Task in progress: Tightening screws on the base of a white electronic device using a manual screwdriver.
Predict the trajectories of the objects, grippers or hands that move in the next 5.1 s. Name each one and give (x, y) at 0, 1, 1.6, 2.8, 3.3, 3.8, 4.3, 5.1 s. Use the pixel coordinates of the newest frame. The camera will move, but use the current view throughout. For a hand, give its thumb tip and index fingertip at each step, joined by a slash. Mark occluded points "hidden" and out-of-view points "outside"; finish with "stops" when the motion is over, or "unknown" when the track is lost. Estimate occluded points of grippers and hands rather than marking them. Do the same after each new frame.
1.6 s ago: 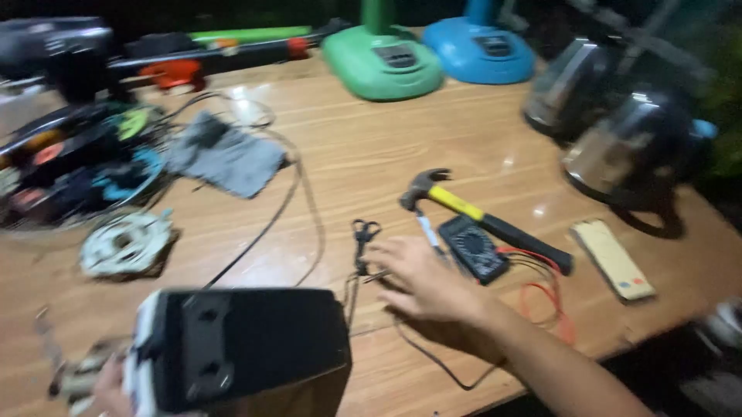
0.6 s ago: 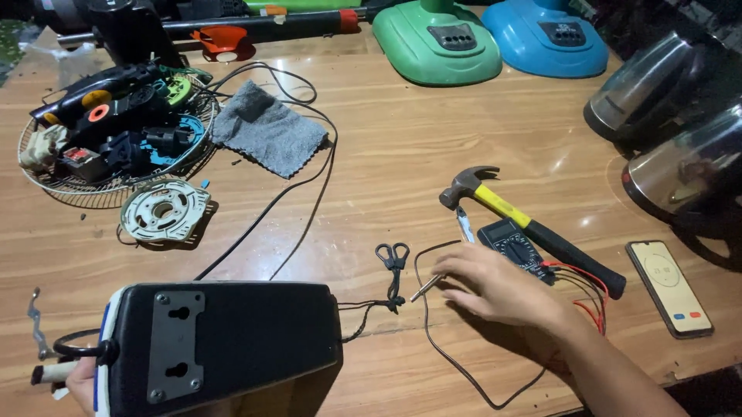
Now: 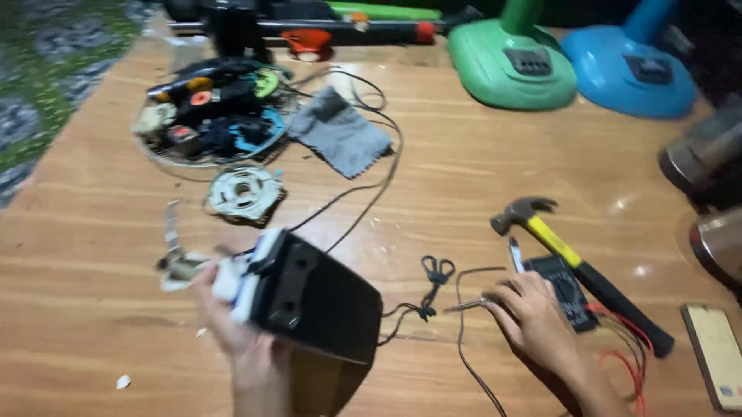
white and black wall fan base: (304, 297) (328, 269) (340, 253) (392, 221) stops
clear-handled screwdriver: (478, 303) (373, 297) (400, 267) (450, 233) (449, 230) stops
left hand: (221, 258)/(231, 241) (261, 201)/(282, 206) (282, 177)/(302, 185) (347, 149)/(360, 161) stops
right hand: (488, 306)/(486, 294) (374, 309)/(378, 290) (399, 274)/(409, 258) (438, 229)/(449, 221) (443, 224)/(454, 218) (445, 224)/(456, 227) (442, 228)/(451, 233) (434, 232)/(449, 222)

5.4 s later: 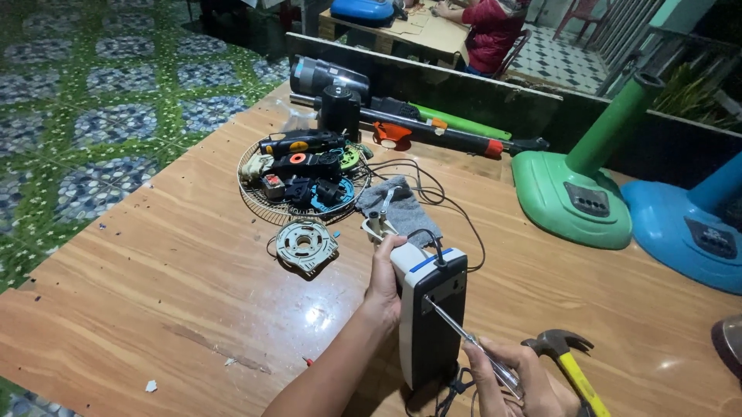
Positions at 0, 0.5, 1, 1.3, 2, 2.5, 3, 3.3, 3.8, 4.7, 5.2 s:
white and black wall fan base: (430, 312) (431, 314) (420, 305) (416, 301) stops
clear-handled screwdriver: (477, 346) (477, 341) (480, 323) (471, 326) (473, 326) (479, 326) (474, 323) stops
left hand: (405, 236)/(412, 247) (406, 237)/(412, 248) (392, 233)/(399, 242) (388, 230)/(396, 241) stops
right hand: (469, 341)/(485, 345) (477, 350)/(484, 362) (479, 332)/(484, 333) (473, 335)/(496, 333) (476, 329)/(486, 338) (481, 331)/(498, 331) (481, 330)/(493, 330) (471, 338)/(492, 322) (473, 335)/(489, 319) (475, 335)/(492, 318) (482, 333)/(502, 325)

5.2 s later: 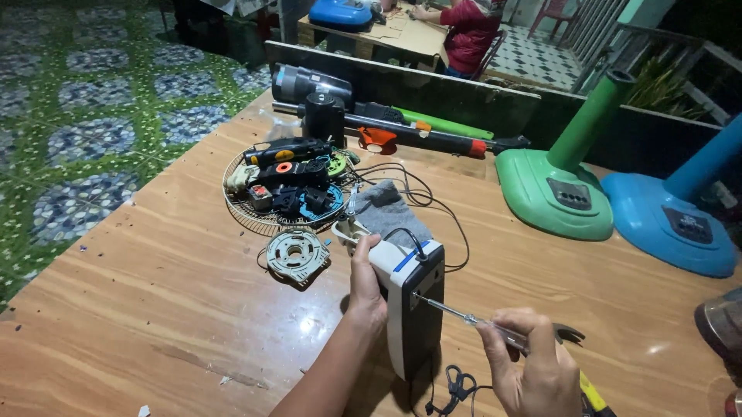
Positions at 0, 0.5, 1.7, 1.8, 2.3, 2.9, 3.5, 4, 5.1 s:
clear-handled screwdriver: (473, 321) (482, 320) (471, 326) (472, 327) (475, 329) (473, 325) (474, 320) (488, 326) (495, 341)
left hand: (379, 236)/(389, 243) (399, 241)/(400, 243) (391, 240)/(394, 247) (392, 241)/(394, 248) (393, 242)/(397, 247) (389, 241)/(392, 247) (390, 242)/(393, 248) (394, 244)/(395, 251) (399, 248)/(398, 253)
right hand: (481, 332)/(500, 322) (486, 332)/(510, 323) (481, 341)/(477, 345) (477, 341)/(480, 339) (477, 347)/(490, 329) (479, 340)/(487, 326) (483, 334)/(506, 319) (481, 340)/(503, 323) (491, 358)/(497, 339)

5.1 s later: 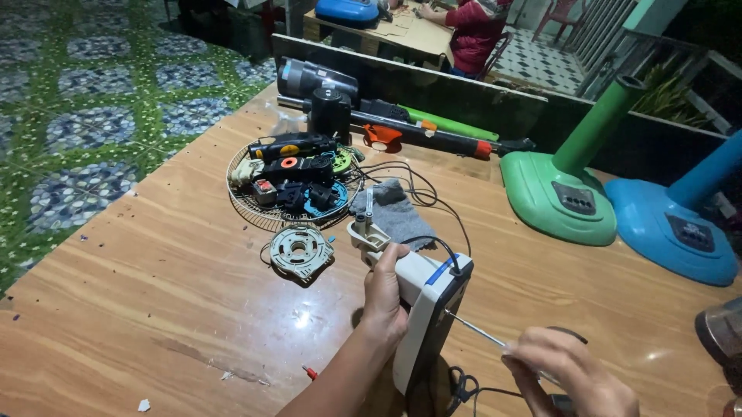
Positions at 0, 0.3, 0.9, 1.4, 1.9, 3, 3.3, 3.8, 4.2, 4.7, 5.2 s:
clear-handled screwdriver: (506, 346) (504, 341) (479, 334) (496, 337) (499, 336) (492, 349) (502, 348) (499, 343) (497, 346) stops
left hand: (408, 249)/(406, 253) (404, 247)/(401, 253) (409, 253)/(412, 255) (400, 243)/(396, 248) (399, 241)/(396, 248) (400, 242)/(398, 250) (399, 240)/(397, 250) stops
right hand: (501, 364)/(508, 345) (505, 351)/(513, 355) (484, 350)/(484, 355) (497, 342)/(510, 337) (504, 336)/(511, 340) (511, 329)/(503, 360) (526, 328)/(513, 354) (525, 327)/(511, 352) (521, 329)/(511, 357) (522, 327)/(508, 354) (497, 344)/(508, 361)

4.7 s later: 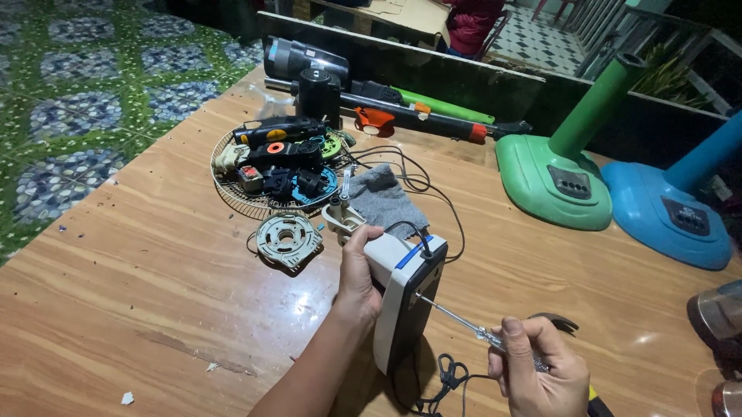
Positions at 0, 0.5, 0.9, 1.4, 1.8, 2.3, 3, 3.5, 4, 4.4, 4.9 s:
right hand: (509, 317)/(495, 345) (484, 335)/(495, 352) (475, 336)/(488, 339) (477, 331)/(494, 338) (487, 341)/(514, 352) (484, 342)/(505, 348) (480, 340)/(499, 337) (490, 338)/(502, 334) (488, 338)/(510, 333) (481, 345)/(499, 340) (484, 374)/(482, 355)

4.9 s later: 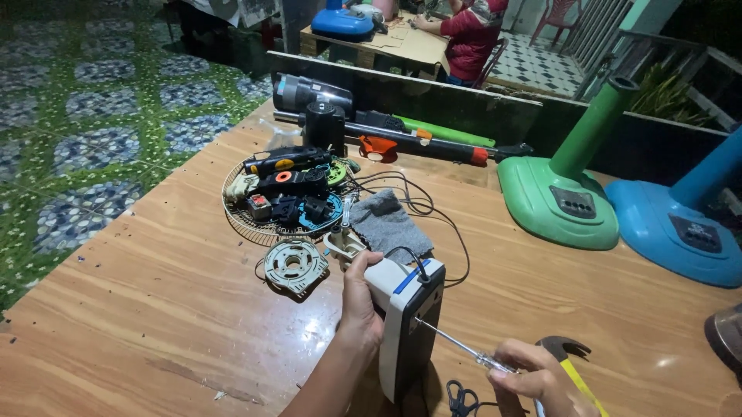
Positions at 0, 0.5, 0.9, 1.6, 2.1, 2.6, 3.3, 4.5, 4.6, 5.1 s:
right hand: (488, 396)/(485, 376) (493, 365)/(505, 361) (484, 362)/(511, 359) (495, 361)/(508, 357) (500, 359)/(504, 359) (496, 375)/(497, 370) (490, 364)/(505, 361) (497, 385)/(502, 360) (497, 371)/(506, 357) (497, 385)/(513, 380)

